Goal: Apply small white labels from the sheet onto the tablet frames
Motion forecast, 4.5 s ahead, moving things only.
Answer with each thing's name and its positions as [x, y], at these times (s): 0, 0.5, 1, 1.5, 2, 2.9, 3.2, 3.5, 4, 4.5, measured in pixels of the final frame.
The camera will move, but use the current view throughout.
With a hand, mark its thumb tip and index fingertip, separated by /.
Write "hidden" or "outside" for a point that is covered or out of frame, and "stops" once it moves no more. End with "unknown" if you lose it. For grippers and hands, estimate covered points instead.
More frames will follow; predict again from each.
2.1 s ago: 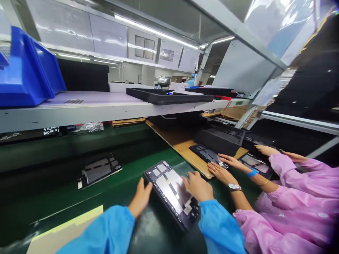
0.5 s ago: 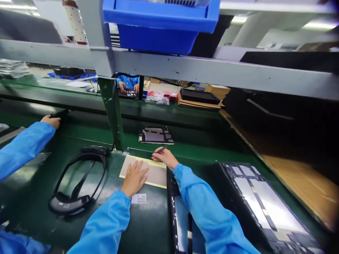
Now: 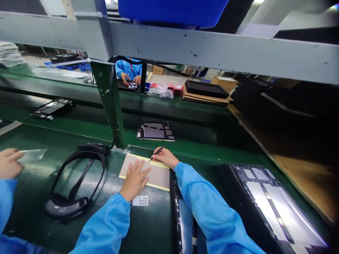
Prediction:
black tweezers: [156, 154] [191, 173] outside outside outside [157, 155] [157, 156] [156, 156] outside outside
left hand: [167, 171]/[172, 164] [167, 169]/[170, 162] outside/[215, 233] outside/[210, 226] outside/[210, 227] [173, 175]/[174, 165] [173, 176]/[173, 166] [173, 176]/[174, 166] outside/[230, 249] outside/[228, 250]
right hand: [172, 151]/[176, 147] [203, 177]/[202, 169] outside outside outside [173, 152]/[178, 149] [173, 153]/[177, 150] [174, 151]/[177, 148] outside outside

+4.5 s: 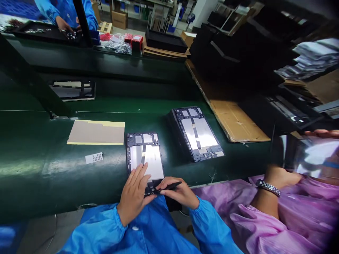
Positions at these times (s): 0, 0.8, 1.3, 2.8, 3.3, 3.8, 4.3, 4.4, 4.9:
black tweezers: [169, 186] [174, 182] [117, 152] [122, 163] [120, 166] [167, 180] [167, 188] stops
small white label sheet: [94, 158] [94, 158] [94, 158] [99, 164] [96, 165] [99, 161] stops
left hand: [174, 187]/[173, 172] [174, 183]/[175, 169] [126, 167]/[126, 157] [122, 152]/[115, 149] [121, 157]/[113, 154] [131, 169]/[130, 163] [165, 191]/[166, 189] [165, 191]/[166, 189] [167, 192]/[169, 191]
right hand: [182, 187]/[182, 184] [187, 181]/[188, 178] [128, 148]/[132, 144] [134, 149]/[137, 148] [130, 153]/[134, 151] [177, 172]/[178, 173] [179, 184]/[180, 184] stops

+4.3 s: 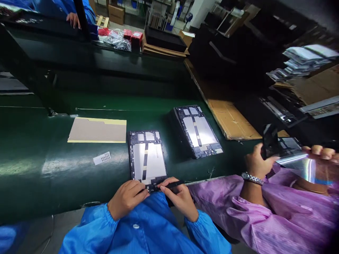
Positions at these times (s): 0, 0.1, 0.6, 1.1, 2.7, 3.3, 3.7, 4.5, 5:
black and silver tablet frame: [147, 159] [147, 159] [147, 159] [147, 159] hidden [93, 81] stops
black and silver tablet frame: [198, 131] [198, 131] [198, 131] [198, 131] [198, 131] [188, 138] [155, 162] [153, 151] [153, 151]
black tweezers: [171, 185] [170, 184] [169, 184] [169, 184] hidden [208, 146] [188, 161] [118, 155] [116, 154]
small white label sheet: [102, 158] [102, 158] [102, 158] [102, 158] [102, 158] [102, 158] [102, 158] [103, 169] [104, 169]
right hand: [182, 180]/[183, 181] [182, 180]/[182, 181] [181, 181]/[181, 181] [181, 181]/[181, 181] [183, 101]/[180, 97] [222, 140]/[216, 139] [199, 149]/[195, 147] [131, 148]/[133, 147] [128, 148]/[131, 148]

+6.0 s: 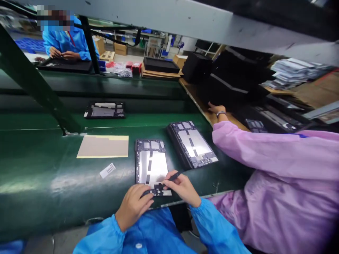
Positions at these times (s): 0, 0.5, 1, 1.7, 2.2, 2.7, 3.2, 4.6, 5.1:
black tweezers: [171, 179] [179, 199] [178, 203] [179, 204] [179, 204] [180, 203] [180, 205] [116, 136] [117, 137]
left hand: [172, 193]/[176, 189] [175, 188]/[177, 188] [174, 189]/[177, 188] [175, 188]/[176, 188] [175, 188]/[177, 188] [175, 188]/[177, 188] [175, 188]/[176, 189] [135, 147]/[135, 139] [136, 149]/[136, 140]
right hand: [185, 175]/[188, 175] [191, 189]/[191, 191] [188, 193]/[189, 193] [189, 193]/[189, 193] [189, 193]/[189, 193] [225, 163]/[217, 172] [196, 187]/[193, 189] [130, 127]/[136, 128] [130, 130]/[135, 130]

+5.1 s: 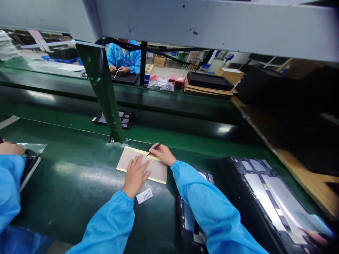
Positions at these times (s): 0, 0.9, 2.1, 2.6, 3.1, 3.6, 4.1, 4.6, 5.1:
black tweezers: [155, 149] [214, 234] [226, 236] [187, 172] [153, 149] [167, 146] [234, 243] [226, 242] [228, 243]
left hand: [169, 165]/[171, 155] [212, 240]/[209, 205] [214, 246]/[222, 245] [205, 221]/[206, 213] [168, 165]/[169, 157] [166, 163]/[167, 156] outside/[230, 234] [225, 245]/[227, 235] [228, 251]/[232, 247]
right hand: [170, 145]/[173, 145] [236, 245]/[234, 242] [249, 243]/[248, 241] [203, 171]/[203, 169] [169, 144]/[172, 144] [183, 142]/[183, 142] [256, 253]/[253, 247] outside/[243, 250] [247, 253]/[245, 249]

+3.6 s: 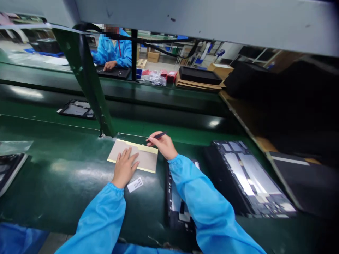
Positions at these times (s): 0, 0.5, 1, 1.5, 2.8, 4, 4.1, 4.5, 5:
black and silver tablet frame: [179, 198] [179, 198] [179, 198] [179, 198] [179, 198] [179, 198] [179, 198] [182, 183] [161, 129]
black tweezers: [156, 138] [215, 217] [209, 218] [210, 218] [202, 250] [210, 247] [208, 248] [204, 195] [200, 162]
left hand: [157, 154]/[158, 148] [213, 230]/[212, 211] [208, 220]/[211, 212] [210, 225]/[214, 221] [201, 232]/[206, 219] [200, 224]/[206, 222] [200, 224]/[206, 222] [188, 191]/[179, 173] [180, 119]/[175, 114]
right hand: [171, 132]/[172, 133] [232, 223]/[230, 219] [228, 225]/[223, 223] [226, 225]/[224, 221] [226, 240]/[218, 222] [218, 235]/[215, 230] [217, 236]/[214, 231] [233, 202]/[225, 192] unknown

